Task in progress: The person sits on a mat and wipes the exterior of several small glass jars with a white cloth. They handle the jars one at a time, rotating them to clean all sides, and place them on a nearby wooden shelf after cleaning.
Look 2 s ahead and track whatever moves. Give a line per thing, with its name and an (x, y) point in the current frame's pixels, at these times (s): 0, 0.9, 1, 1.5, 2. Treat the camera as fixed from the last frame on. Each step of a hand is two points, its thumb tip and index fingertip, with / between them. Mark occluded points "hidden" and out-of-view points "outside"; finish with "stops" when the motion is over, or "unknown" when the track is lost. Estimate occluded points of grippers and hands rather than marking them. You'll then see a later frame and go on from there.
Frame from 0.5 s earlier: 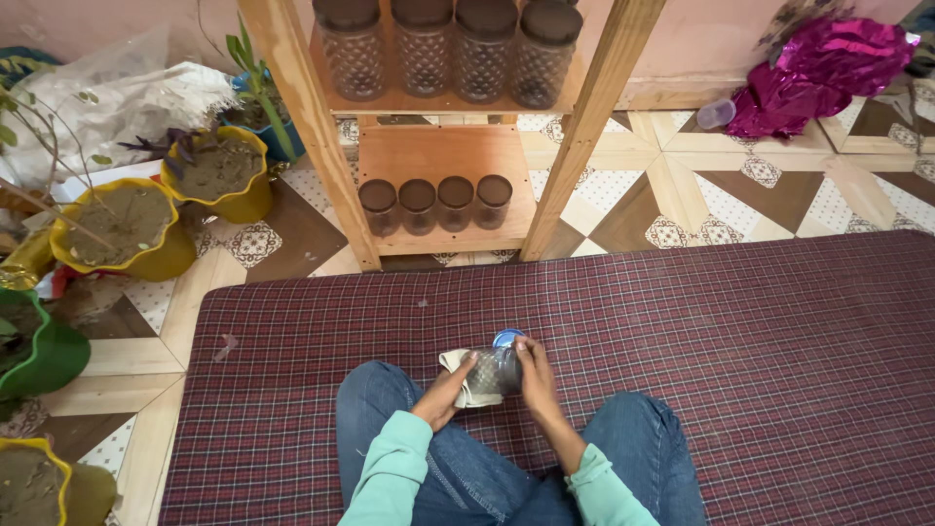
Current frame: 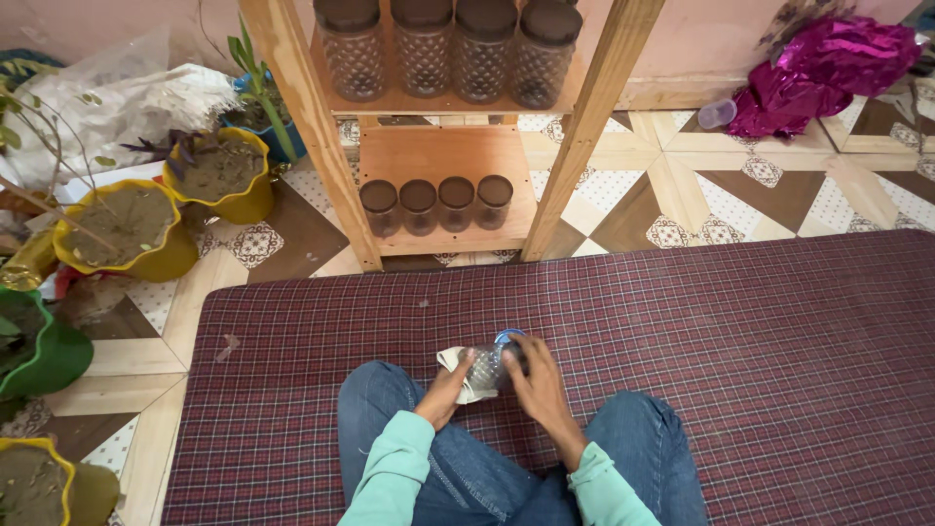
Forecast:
right hand: (508, 355)/(513, 335) (500, 394)/(503, 343) (500, 394)/(502, 344) (501, 399)/(496, 347) (497, 391)/(506, 342)

